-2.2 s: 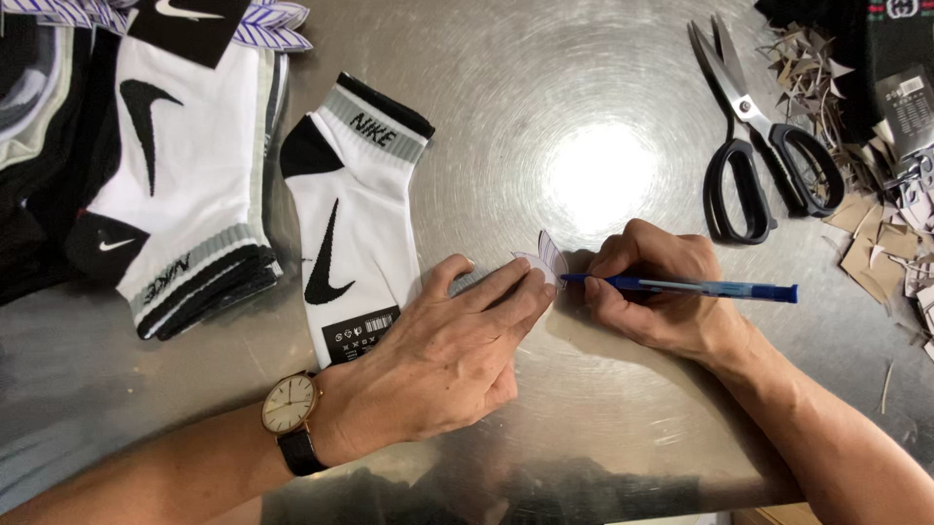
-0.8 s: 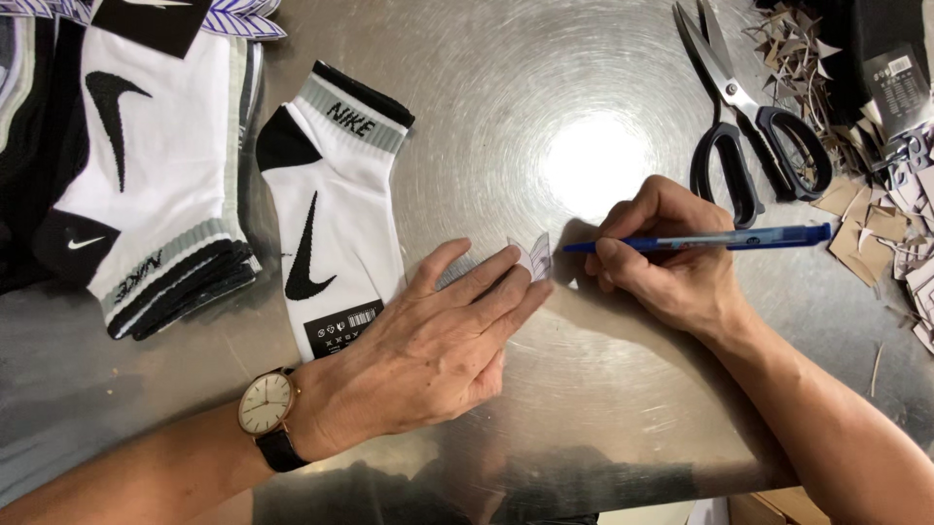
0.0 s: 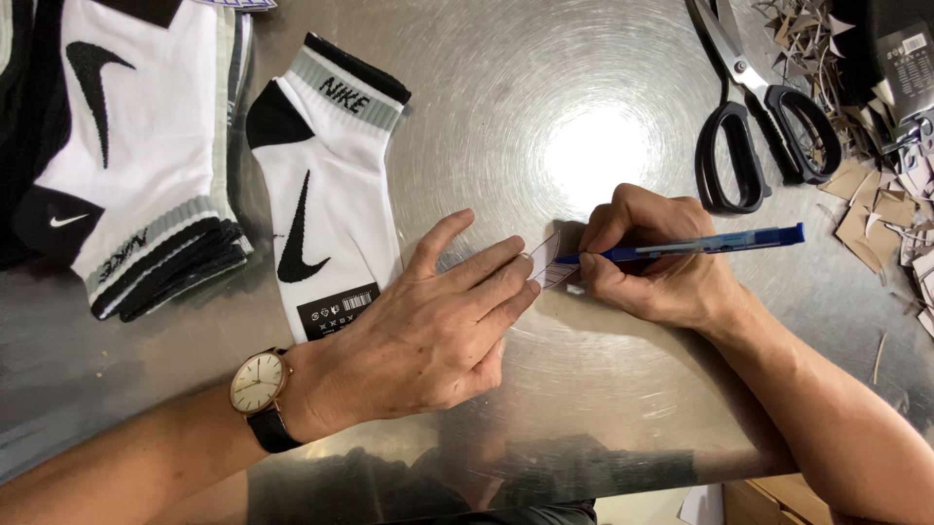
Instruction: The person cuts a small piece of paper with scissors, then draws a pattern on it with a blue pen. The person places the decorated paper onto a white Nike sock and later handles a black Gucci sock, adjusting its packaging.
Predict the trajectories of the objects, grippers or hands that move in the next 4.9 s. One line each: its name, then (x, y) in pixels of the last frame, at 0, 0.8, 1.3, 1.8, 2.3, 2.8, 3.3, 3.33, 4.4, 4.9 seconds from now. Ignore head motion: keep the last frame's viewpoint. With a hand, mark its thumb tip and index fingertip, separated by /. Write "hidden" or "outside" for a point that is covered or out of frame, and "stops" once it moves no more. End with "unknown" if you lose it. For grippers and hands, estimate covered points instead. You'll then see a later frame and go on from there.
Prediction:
blue ballpoint pen: (680, 246) (672, 245) (674, 239) (696, 251) (665, 256) (664, 251) (673, 263) (678, 260) (651, 257) (696, 248)
left hand: (490, 332)/(530, 290) (489, 336)/(528, 293) (489, 333)/(527, 297) (491, 342)/(523, 293) (492, 345)/(521, 295) (491, 342)/(518, 298) (492, 348)/(520, 295) (491, 349)/(518, 298) (493, 359)/(497, 317) (488, 347)/(512, 304)
right hand: (583, 260)/(608, 259) (577, 259)/(602, 261) (579, 246)/(600, 242) (589, 271)/(611, 271) (571, 267)/(588, 265) (568, 254)/(590, 248) (575, 280)/(598, 277) (576, 279)/(599, 275) (561, 261)/(577, 253) (597, 251)/(620, 253)

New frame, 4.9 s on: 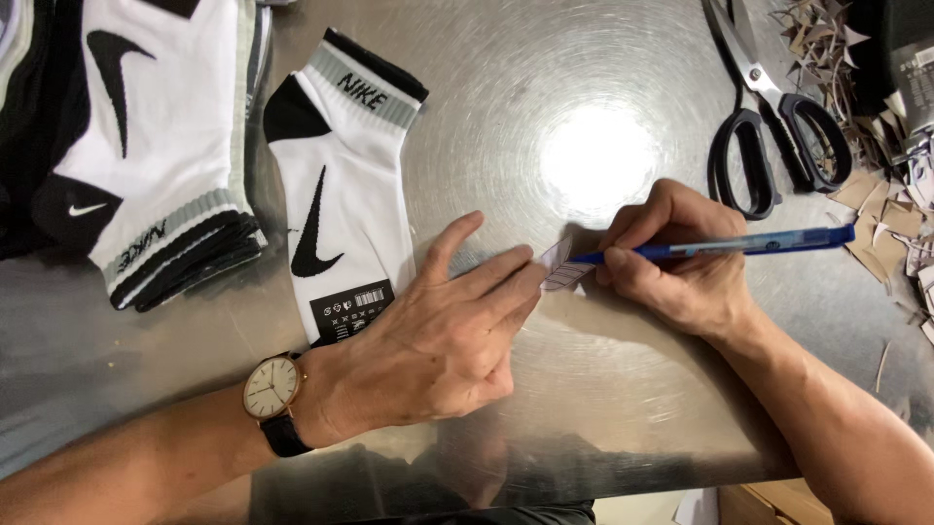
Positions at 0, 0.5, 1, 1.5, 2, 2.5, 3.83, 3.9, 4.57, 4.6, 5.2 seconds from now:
blue ballpoint pen: (711, 246) (707, 232) (670, 254) (666, 256) (667, 256) (665, 253) (661, 253) (662, 252) (663, 254) (663, 254) (708, 240)
small leaf-shaped paper cutout: (559, 267) (546, 260) (538, 249) stops
left hand: (500, 342)/(526, 299) (503, 354)/(545, 295) (520, 347)/(541, 286) (521, 354)/(531, 292) (522, 358)/(534, 292) (521, 359)/(535, 294) (519, 362)/(534, 293) (519, 360)/(533, 292) (519, 358)/(533, 293) (519, 358)/(534, 293) (518, 349)/(538, 287)
right hand: (611, 249)/(633, 251) (611, 231)/(627, 229) (575, 261)/(597, 252) (572, 253)/(597, 244) (574, 255)/(599, 246) (575, 251)/(598, 242) (576, 239)/(601, 233) (576, 238)/(602, 234) (574, 242)/(598, 235) (574, 242)/(598, 235) (605, 230)/(623, 227)

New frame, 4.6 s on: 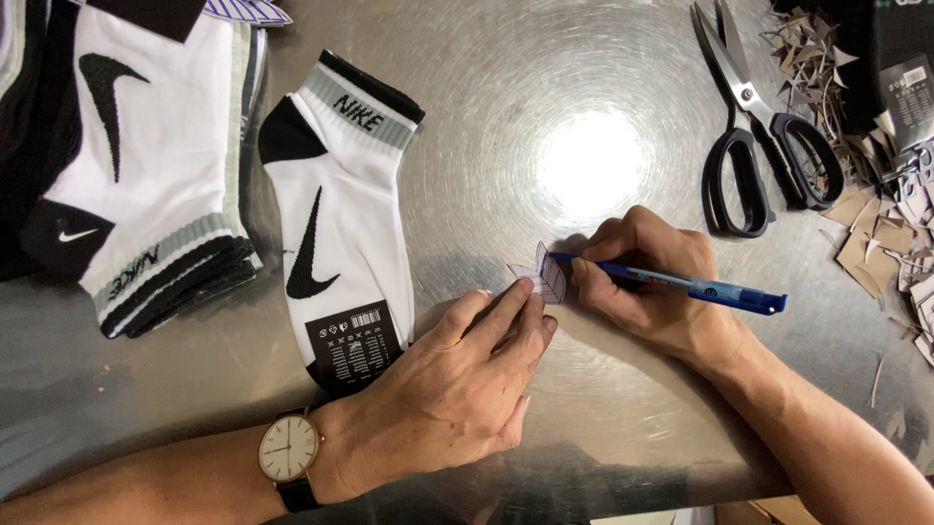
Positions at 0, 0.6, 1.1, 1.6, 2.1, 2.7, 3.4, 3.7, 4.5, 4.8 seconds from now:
blue ballpoint pen: (667, 281) (713, 269) (681, 294) (675, 294) (675, 293) (675, 289) (677, 287) (675, 289) (670, 287) (670, 280)
right hand: (577, 267)/(602, 261) (609, 256)/(627, 253) (586, 292)/(610, 286) (583, 284)/(609, 275) (581, 279)/(609, 268) (583, 275)/(611, 269) (583, 287)/(606, 278) (582, 282)/(606, 276) (577, 278)/(603, 270) (577, 267)/(603, 261)

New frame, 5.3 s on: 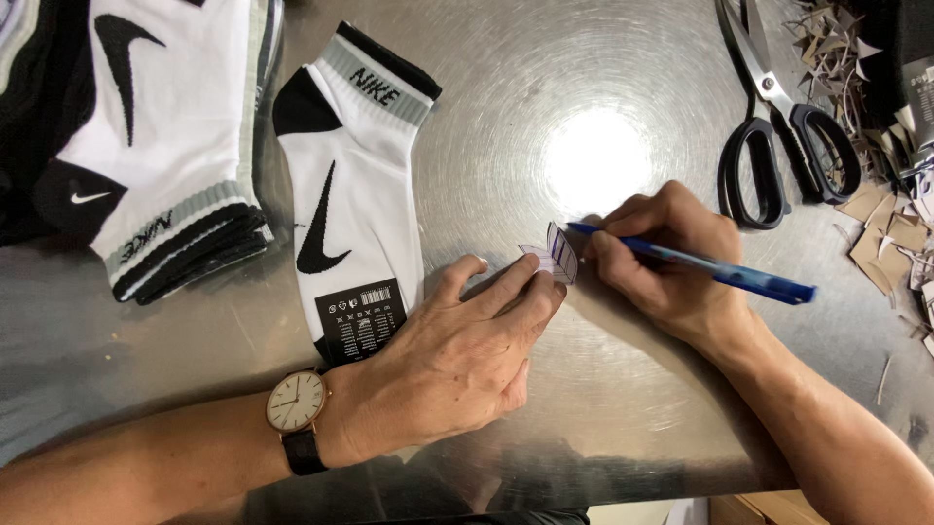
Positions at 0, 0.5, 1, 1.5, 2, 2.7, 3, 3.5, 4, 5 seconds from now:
blue ballpoint pen: (690, 261) (706, 268) (696, 278) (695, 282) (696, 272) (699, 273) (693, 279) (723, 253) (720, 260) (699, 269)
small leaf-shaped paper cutout: (555, 257) (566, 254) (564, 253) (560, 250) (557, 252) (560, 252) (559, 251) (559, 256) (576, 281) (571, 273)
right hand: (600, 240)/(624, 234) (609, 277)/(630, 269) (599, 278)/(625, 270) (597, 280)/(623, 271) (600, 264)/(630, 261) (603, 260)/(634, 256) (599, 279)/(622, 271) (622, 255)/(644, 258) (622, 275)/(643, 268) (603, 281)/(624, 273)

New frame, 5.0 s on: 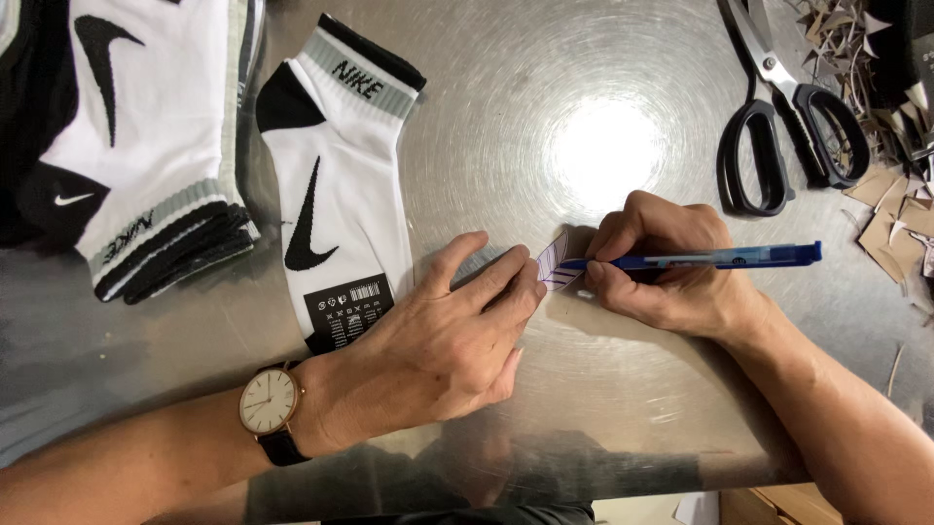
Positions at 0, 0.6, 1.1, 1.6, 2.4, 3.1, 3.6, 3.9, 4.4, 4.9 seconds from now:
left hand: (516, 343)/(528, 287) (518, 347)/(520, 293) (518, 347)/(509, 310) (516, 345)/(510, 306) (518, 349)/(519, 292) (523, 359)/(509, 311) stops
right hand: (591, 273)/(613, 264) (588, 260)/(613, 254) (591, 252)/(614, 247) (590, 263)/(611, 258) (593, 267)/(617, 258) (581, 266)/(605, 262) (582, 267)/(605, 259) (582, 263)/(604, 258) stops

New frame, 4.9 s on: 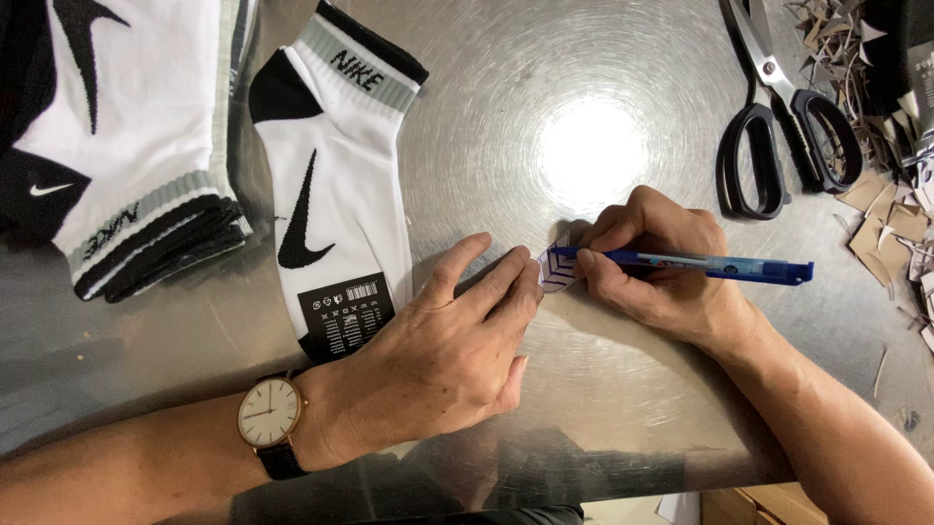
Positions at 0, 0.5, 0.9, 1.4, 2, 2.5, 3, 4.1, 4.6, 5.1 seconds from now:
blue ballpoint pen: (682, 262) (686, 263) (686, 270) (683, 275) (674, 275) (677, 279) (680, 279) (672, 268) (746, 234) (707, 245)
left hand: (526, 360)/(512, 313) (525, 357)/(512, 313) (525, 357)/(511, 312) (517, 352)/(499, 334) (522, 364)/(502, 331) (521, 365)/(504, 327) (522, 361)/(507, 321) (521, 362)/(501, 330) (520, 355)/(525, 301) (529, 366)/(546, 299)
right hand: (587, 258)/(612, 254) (587, 265)/(612, 263) (588, 274)/(610, 270) (586, 284)/(611, 275) (575, 275)/(601, 267) (579, 280)/(606, 274) (579, 281)/(604, 272) (578, 270)/(603, 263) (643, 220)/(662, 224) (606, 252)/(627, 247)

